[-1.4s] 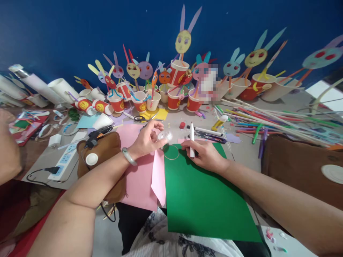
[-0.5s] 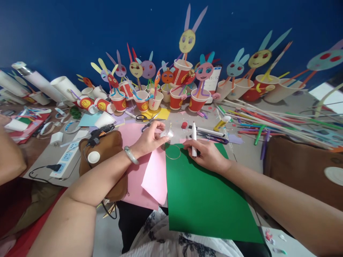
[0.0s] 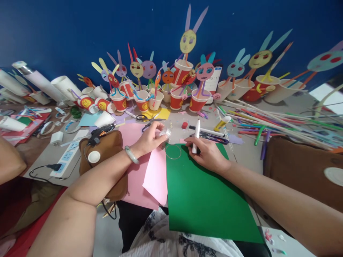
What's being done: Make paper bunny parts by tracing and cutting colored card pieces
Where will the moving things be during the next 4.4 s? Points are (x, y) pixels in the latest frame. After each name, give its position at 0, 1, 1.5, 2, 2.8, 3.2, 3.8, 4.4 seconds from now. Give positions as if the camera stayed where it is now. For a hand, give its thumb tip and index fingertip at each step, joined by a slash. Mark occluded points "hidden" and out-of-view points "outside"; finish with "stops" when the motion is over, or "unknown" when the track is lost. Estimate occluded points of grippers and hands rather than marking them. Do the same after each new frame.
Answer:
clear tape roll: (165, 133) (166, 135) (168, 139) (165, 136) (175, 151) (178, 154) (178, 152) (183, 145)
white marker pen: (196, 136) (196, 136) (197, 136) (197, 135) (201, 139) (196, 143) (189, 141) (198, 136)
left hand: (167, 135)/(164, 128) (169, 140)/(166, 129) (169, 145)/(171, 134) (167, 140)/(167, 131) (175, 159)/(179, 144) (175, 159)/(180, 151) (173, 167)/(171, 164) (170, 195)/(182, 181)
right hand: (192, 149)/(184, 142) (192, 149)/(184, 141) (191, 149)/(185, 140) (191, 149)/(185, 140) (182, 162)/(185, 145) (181, 162)/(182, 149) (179, 159)/(179, 148) (182, 151)/(184, 141)

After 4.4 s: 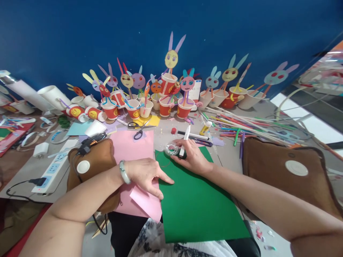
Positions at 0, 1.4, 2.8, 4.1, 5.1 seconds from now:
clear tape roll: (173, 149) (175, 142) (174, 145) stops
white marker pen: (185, 141) (189, 135) (184, 134) stops
green card sheet: (198, 196) (198, 196) (190, 196) (159, 190) (140, 175)
left hand: (162, 200)/(174, 184) (159, 194)/(172, 185) (157, 182)/(151, 177) (126, 178)/(129, 177) (113, 170)/(107, 160)
right hand: (172, 155)/(173, 145) (176, 148)/(178, 139) (173, 149)/(174, 140) stops

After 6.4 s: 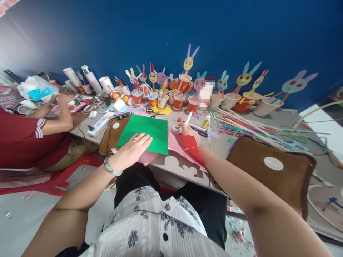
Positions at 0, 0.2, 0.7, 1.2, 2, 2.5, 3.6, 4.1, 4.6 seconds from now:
clear tape roll: (178, 128) (177, 129) (176, 129) (176, 128) (177, 128) (178, 127) (180, 124) stops
white marker pen: (188, 120) (187, 120) (186, 120) (186, 121) (187, 122) (187, 121) (192, 119) (197, 118) (196, 118)
red card piece: (190, 148) (190, 148) (190, 148) (190, 148) (179, 144) (175, 143) (175, 137) (175, 133) (174, 131)
left hand: (141, 146)/(154, 140) (136, 148)/(148, 144) (141, 155)/(147, 151) (162, 144)/(161, 147) (173, 148)/(177, 148) (170, 147)/(169, 150) (174, 154)/(174, 139) (174, 152)/(173, 137) (174, 149)/(174, 136)
right hand: (174, 130)/(178, 125) (173, 131)/(177, 126) (173, 131)/(177, 127) (173, 132)/(177, 127) (174, 132)/(178, 127) (174, 130)/(179, 126) (179, 128)/(183, 122) (181, 126)/(188, 121) (180, 128)/(187, 121)

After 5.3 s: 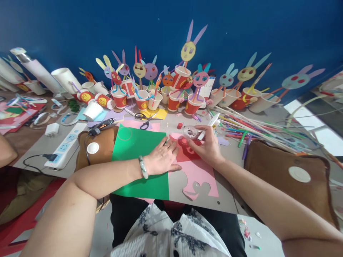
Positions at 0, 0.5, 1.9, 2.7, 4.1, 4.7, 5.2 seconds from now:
clear tape roll: (191, 132) (198, 131) (201, 139) (198, 139) (194, 144) (195, 146) (190, 154)
white marker pen: (210, 125) (219, 127) (216, 132) (219, 133) (213, 135) (212, 135) (202, 142)
red card piece: (187, 149) (188, 147) (192, 150) (189, 150) (180, 145) (182, 142) (175, 138)
left hand: (182, 168)/(177, 149) (181, 167)/(177, 154) (183, 176)/(179, 162) (182, 171)/(178, 165) (175, 154)/(174, 157) (175, 153)/(176, 155) (162, 145)/(164, 143)
right hand: (187, 138)/(196, 129) (191, 138)/(203, 129) (195, 144)/(203, 135) (196, 146)/(204, 135) (195, 152)/(199, 139) (194, 152)/(198, 140) (191, 161)/(190, 148)

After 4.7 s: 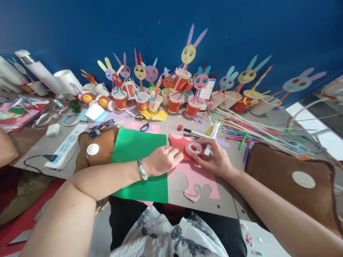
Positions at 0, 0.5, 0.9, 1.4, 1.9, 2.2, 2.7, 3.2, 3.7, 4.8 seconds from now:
clear tape roll: (193, 148) (188, 157) (179, 166) (179, 166) (179, 166) (179, 166) (179, 166) (179, 166) (179, 166) (196, 148)
white marker pen: (212, 138) (201, 145) (215, 135) (212, 134) (209, 139) (229, 141) (224, 129) (221, 119) (241, 121) (205, 137)
red card piece: (181, 144) (175, 140) (174, 139) (174, 136) (168, 125) stops
pink card with round cutouts: (196, 171) (196, 171) (196, 171) (196, 171) (196, 171) (196, 171) (196, 164) (196, 155) (193, 150) (191, 150)
purple craft knife: hidden (203, 142) (203, 142) (195, 138) (178, 133) stops
left hand: (174, 155)/(176, 157) (162, 147)/(163, 145) (160, 146)/(160, 147) (159, 142)/(160, 141) (171, 153)/(170, 154) (177, 166)/(175, 166) (184, 190)/(180, 177) (184, 184)/(183, 165) (182, 175)/(184, 157) (169, 152)/(181, 145)
right hand: (194, 155)/(198, 142) (190, 164)/(190, 151) (208, 145)/(205, 143) (211, 145)/(205, 142) (203, 150)/(202, 147) (217, 151)/(220, 148) (206, 131)/(221, 123) (206, 122)/(218, 114) (214, 129)/(220, 123) (199, 157)/(196, 146)

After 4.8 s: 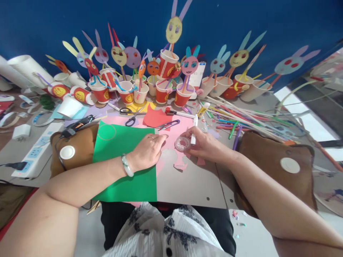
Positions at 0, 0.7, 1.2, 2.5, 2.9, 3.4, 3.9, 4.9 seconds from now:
clear tape roll: (182, 143) (186, 147) (212, 127) hidden hidden hidden (211, 130) (211, 130)
white marker pen: (195, 128) (193, 132) (226, 116) (181, 101) (167, 99) (185, 119) (186, 134) (189, 129)
small red cap: (168, 111) (168, 111) (168, 111) (168, 111) (168, 116) (168, 127) (165, 137) (169, 140)
left hand: (157, 147)/(169, 138) (161, 148)/(166, 146) (162, 150)/(166, 149) (163, 150)/(164, 149) (162, 151)/(164, 149) (165, 146)/(167, 141) (167, 141)/(167, 135) (170, 145)/(171, 140)
right hand: (188, 149)/(186, 138) (187, 153)/(184, 143) (211, 133)/(214, 124) (178, 114)/(173, 109) (166, 110)/(163, 108) (168, 128)/(183, 123) (170, 141)/(181, 136) (169, 143)/(181, 141)

